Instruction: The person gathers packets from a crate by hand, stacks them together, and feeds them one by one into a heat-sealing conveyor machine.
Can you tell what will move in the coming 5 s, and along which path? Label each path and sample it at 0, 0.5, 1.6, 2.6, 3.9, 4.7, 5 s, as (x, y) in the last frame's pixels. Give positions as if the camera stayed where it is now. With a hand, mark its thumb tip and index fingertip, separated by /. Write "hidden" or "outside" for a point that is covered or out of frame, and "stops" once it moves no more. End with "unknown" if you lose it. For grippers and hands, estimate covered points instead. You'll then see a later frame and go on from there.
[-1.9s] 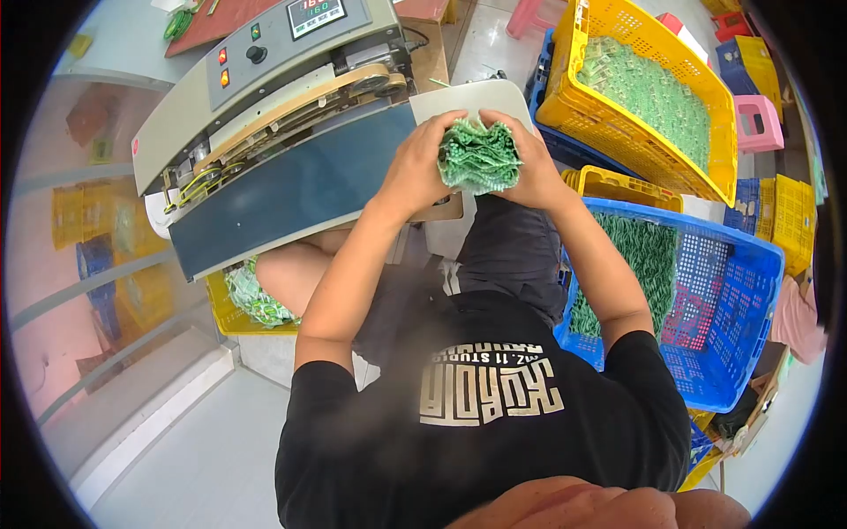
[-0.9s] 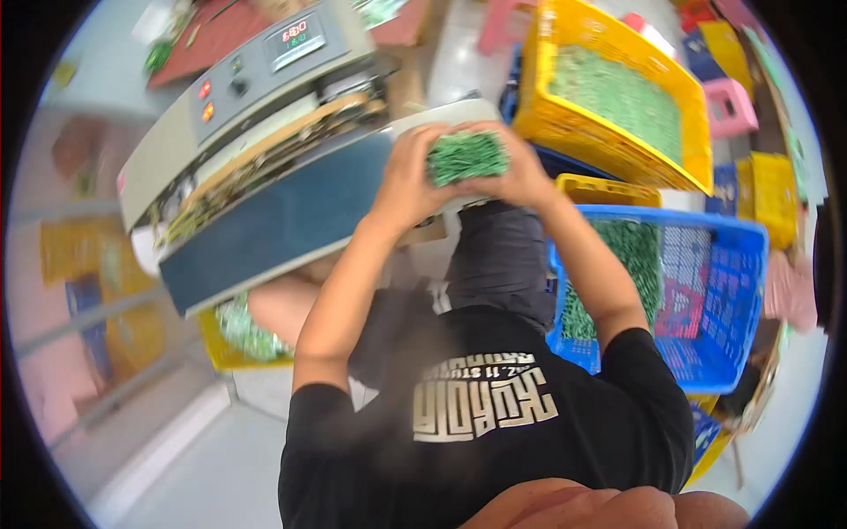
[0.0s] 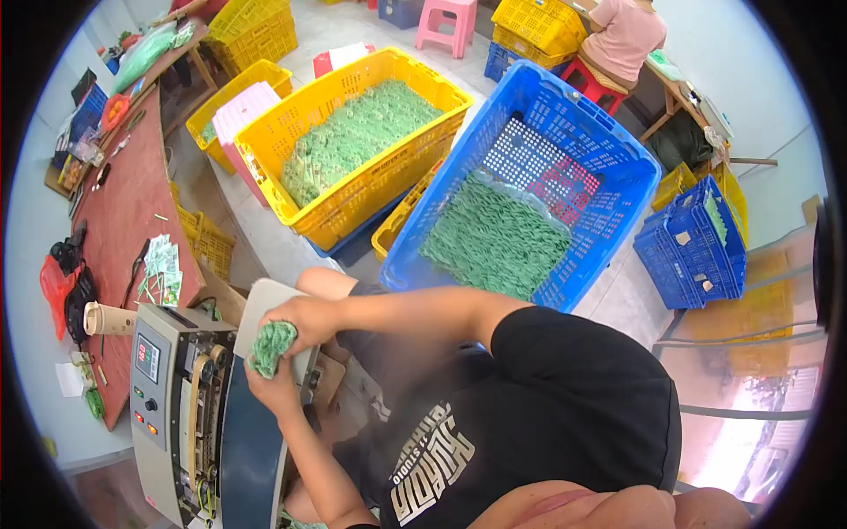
stack of green packets: (273, 346) (266, 340) (264, 328) (264, 330) (259, 316) (243, 331) (243, 330)
left hand: (285, 351)/(260, 349) (286, 355)/(249, 349) (225, 427)/(171, 427) unknown
right hand: (290, 357)/(263, 331) (284, 355)/(261, 329) (275, 346)/(256, 322) (272, 344)/(255, 324) (258, 324)/(249, 303) (248, 338)/(239, 318) (242, 338)/(236, 316)

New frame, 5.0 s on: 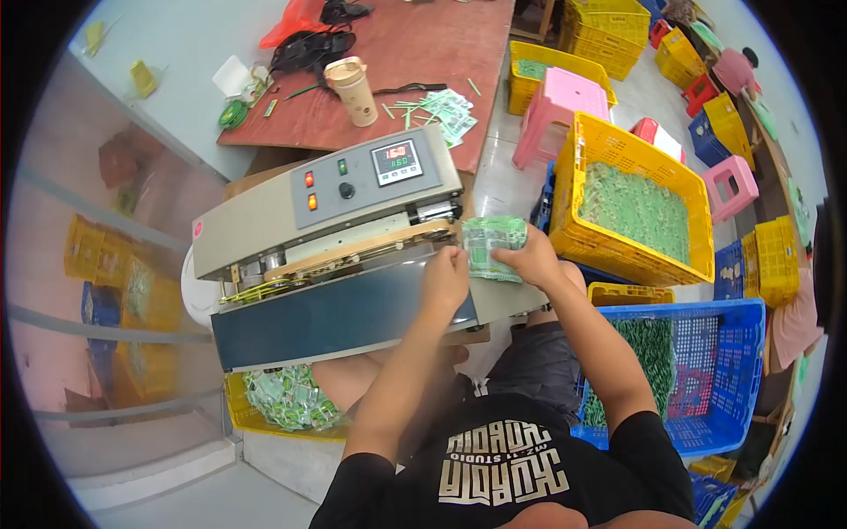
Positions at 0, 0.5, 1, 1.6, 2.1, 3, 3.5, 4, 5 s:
clear green packet: (476, 249) (436, 257) (351, 280) (351, 280) (351, 280) hidden hidden hidden hidden
clear green packet: hidden hidden hidden (445, 253) (361, 279) (361, 279) (361, 279) hidden hidden
clear green packet: hidden hidden hidden hidden hidden hidden (465, 246) (388, 272) (388, 272)
left hand: (465, 252)/(460, 255) (417, 260)/(415, 262) (463, 260)/(457, 258) (429, 262)/(425, 267) (460, 258)/(454, 256) (439, 268)/(434, 266) (456, 255)/(452, 258) (438, 272)/(431, 270) (444, 266)/(436, 262)

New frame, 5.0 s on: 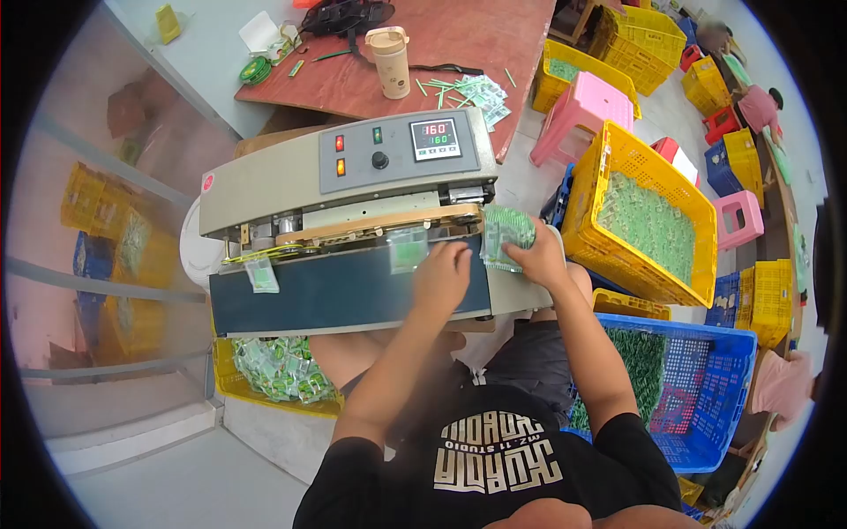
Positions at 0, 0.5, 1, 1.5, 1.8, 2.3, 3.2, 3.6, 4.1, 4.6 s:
clear green packet: hidden (469, 237) (383, 252) (383, 252) (383, 252) (383, 252) hidden hidden hidden hidden
clear green packet: hidden hidden hidden (453, 242) (398, 251) (398, 251) (398, 251) hidden hidden hidden
clear green packet: hidden hidden hidden hidden hidden (433, 246) (293, 267) (293, 267) (293, 267) hidden
clear green packet: hidden hidden hidden hidden hidden hidden hidden (468, 234) (382, 254) (382, 254)
left hand: (467, 251)/(459, 247) (453, 241)/(449, 245) (485, 247)/(477, 246) (437, 248)/(429, 249) (473, 248)/(463, 245) (418, 248)/(407, 246) (454, 258)/(445, 254) (454, 242)/(447, 242) (483, 240)/(477, 240) (428, 256)/(418, 256)

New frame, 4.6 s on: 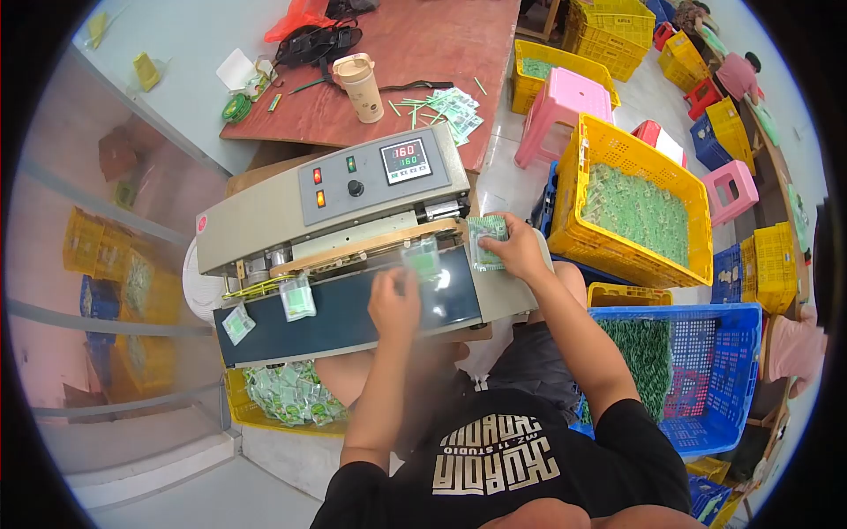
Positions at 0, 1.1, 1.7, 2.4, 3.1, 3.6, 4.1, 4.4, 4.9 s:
clear green packet: (421, 261) (262, 307) (262, 307) hidden hidden hidden hidden hidden hidden
clear green packet: hidden hidden (412, 264) (308, 291) (308, 291) hidden hidden hidden hidden
left hand: (413, 273)/(404, 274) (474, 251)/(467, 257) (391, 273)/(384, 270) (321, 399)/(306, 395) (345, 396)/(316, 389) (355, 387)/(339, 368) (406, 381)/(400, 359) (426, 380)/(422, 358) (424, 382)/(418, 359)
right hand: (482, 242)/(488, 221) (474, 243)/(481, 231) (497, 259)/(499, 243) (491, 269)/(488, 255) (458, 388)/(461, 375) (531, 350)/(549, 325) (561, 366)/(570, 349) (652, 398)/(670, 386) (641, 420)/(663, 400)

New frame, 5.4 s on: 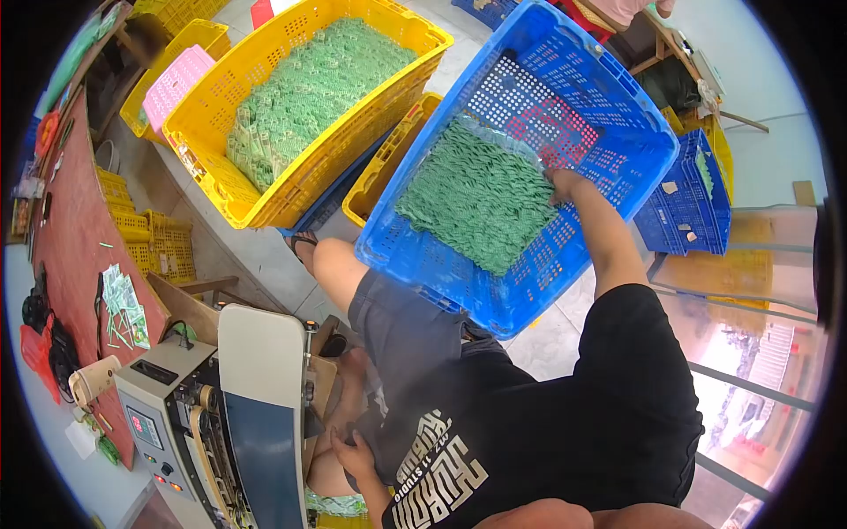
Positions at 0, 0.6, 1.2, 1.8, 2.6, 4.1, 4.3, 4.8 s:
stack of green packets: hidden hidden hidden (546, 195) (551, 189) (248, 384) (262, 390) (254, 419)
left hand: (355, 432)/(333, 426) (354, 432)/(333, 426) (353, 433)/(331, 427) (351, 432)/(329, 428) (351, 432)/(327, 427) (268, 394)/(228, 374) (281, 400)/(222, 384) (268, 423)/(215, 410)
right hand: (554, 206)/(545, 175) (552, 201)/(545, 173) (548, 183)/(547, 174) (554, 196)/(556, 181) (558, 203)/(559, 183) (284, 393)/(213, 363) (280, 386)/(229, 367) (263, 419)/(215, 417)

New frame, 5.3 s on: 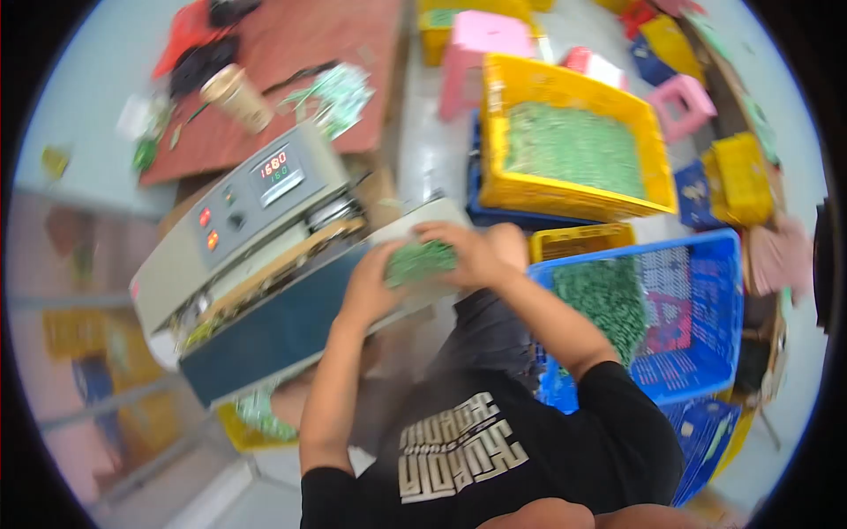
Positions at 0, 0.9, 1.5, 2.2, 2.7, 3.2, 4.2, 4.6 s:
stack of green packets: (421, 263) (423, 257) (413, 236) (401, 234) stops
clear green packet: hidden hidden hidden (323, 270) (256, 312) (256, 312) hidden hidden
clear green packet: hidden hidden hidden hidden hidden (341, 261) (219, 340) (219, 340)
left hand: (414, 281)/(407, 243) (421, 275)/(407, 248) (378, 252)/(377, 250) (313, 282)/(311, 280) (370, 248)/(372, 248) (319, 274)/(320, 276) (369, 248)/(367, 246) (356, 249)/(356, 251)
right hand: (428, 280)/(421, 238) (427, 279)/(425, 245) (415, 245)/(415, 225) (401, 243)/(403, 225) (402, 243)/(405, 221) (398, 241)/(403, 222) stops

